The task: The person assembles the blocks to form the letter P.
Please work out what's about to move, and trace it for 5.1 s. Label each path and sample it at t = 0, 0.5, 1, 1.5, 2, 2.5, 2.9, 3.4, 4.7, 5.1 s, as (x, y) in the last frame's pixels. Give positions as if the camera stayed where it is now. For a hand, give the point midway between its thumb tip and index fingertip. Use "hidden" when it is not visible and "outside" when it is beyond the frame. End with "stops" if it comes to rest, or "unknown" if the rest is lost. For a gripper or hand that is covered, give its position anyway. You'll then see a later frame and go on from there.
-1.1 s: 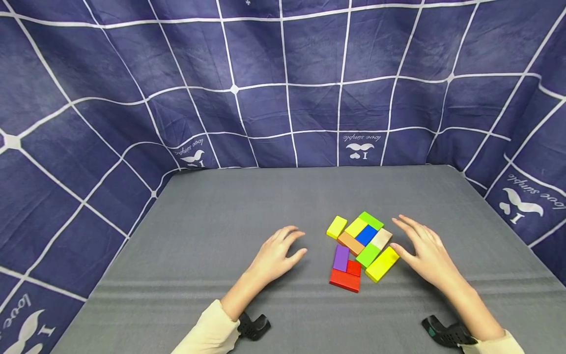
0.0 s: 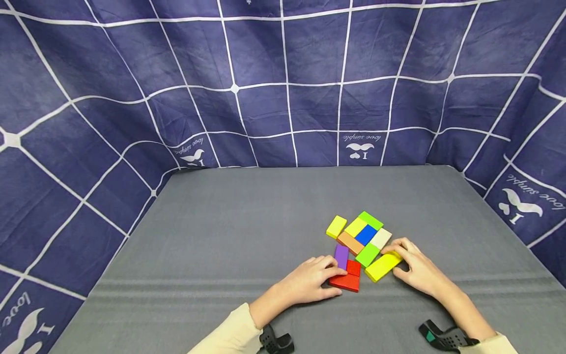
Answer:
long yellow block: (384, 265) (385, 267) (389, 269) (396, 262) (357, 249) (315, 264) (305, 272) (305, 270) (309, 264) (309, 264)
red rectangular block: (345, 281) (341, 291) (304, 237) (290, 232) (299, 233) (299, 233) (301, 234) stops
left hand: (344, 289) (341, 295) (303, 243) (289, 238) (297, 239) (299, 243) (303, 248) (299, 262) (304, 251) (304, 251)
right hand: (389, 265) (388, 268) (389, 275) (398, 270) (360, 258) (313, 274) (297, 269) (309, 243) (304, 237) (305, 238)

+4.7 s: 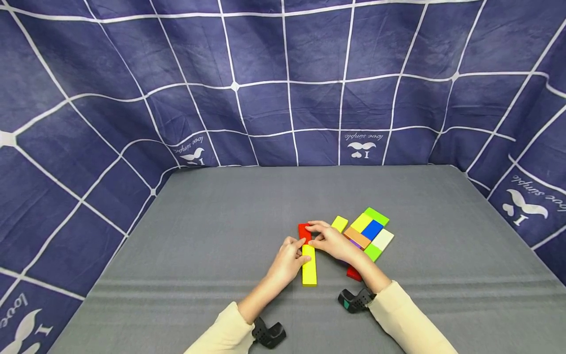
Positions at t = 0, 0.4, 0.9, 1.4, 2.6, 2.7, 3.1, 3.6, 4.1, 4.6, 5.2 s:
short yellow block: (339, 225) (339, 225) (339, 225) (339, 225) (333, 227) (326, 225) (323, 222) (308, 214) stops
right hand: (304, 238) (305, 239) (306, 239) (305, 239) (328, 231) (325, 231) (320, 227) (306, 221) (305, 222) (307, 222) (343, 233)

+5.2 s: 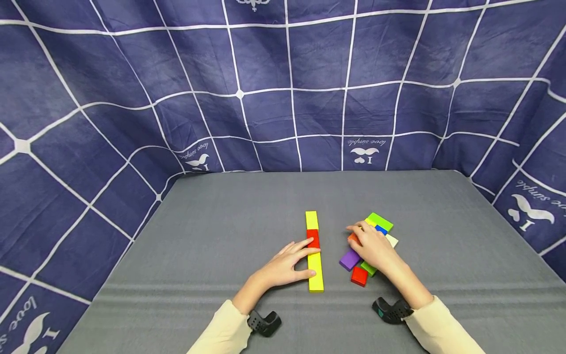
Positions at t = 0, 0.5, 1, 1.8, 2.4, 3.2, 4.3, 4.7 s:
long yellow block: (316, 269) (316, 269) (316, 269) (316, 269) (316, 269) (317, 277) (317, 287) (317, 287)
red rectangular block: (313, 239) (313, 239) (313, 239) (313, 239) (313, 239) (315, 245) (315, 253) (315, 253)
short yellow block: (311, 220) (311, 220) (311, 220) (311, 220) (311, 220) (313, 226) (312, 234) (312, 234)
short yellow block: (366, 225) (361, 227) (336, 220) (317, 200) (308, 203) (312, 207) (310, 216) (310, 216)
right hand: (346, 237) (351, 245) (334, 235) (314, 209) (308, 214) (309, 219) (340, 232) (348, 248)

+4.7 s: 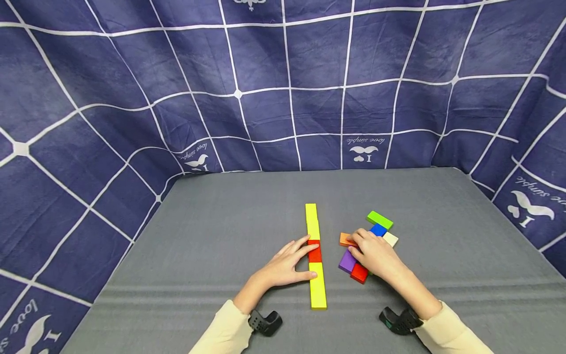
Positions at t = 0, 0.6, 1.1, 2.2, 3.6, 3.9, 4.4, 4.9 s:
orange block: (349, 240) (340, 208) (334, 203) (309, 197) (311, 211) stops
purple block: (348, 261) (348, 261) (348, 261) (348, 261) (338, 250) (339, 243) (336, 217) (328, 209)
right hand: (348, 246) (339, 216) (331, 214) (310, 211) (335, 250) (337, 250) (334, 222) (327, 214)

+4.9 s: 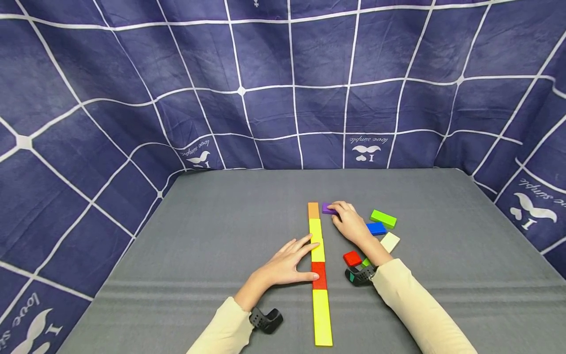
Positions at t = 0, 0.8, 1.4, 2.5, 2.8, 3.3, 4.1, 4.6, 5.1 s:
blue block: (376, 228) (376, 228) (376, 228) (358, 213) (352, 210) stops
right hand: (329, 213) (324, 213) (348, 213) (354, 213) (348, 211) (347, 211) (389, 222) (380, 229) (376, 227)

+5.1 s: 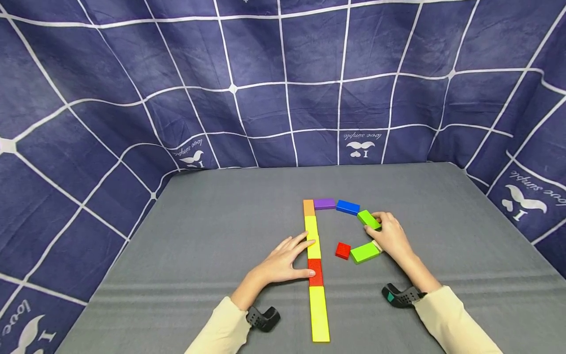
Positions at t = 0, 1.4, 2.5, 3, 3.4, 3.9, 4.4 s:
green block: (364, 253) (364, 253) (364, 253) (353, 263) (352, 261) (349, 257) (349, 258)
small red square block: (342, 251) (342, 251) (328, 259) stops
right hand: (371, 223) (373, 242) (324, 263) (338, 264) (345, 267) (345, 258) (372, 251)

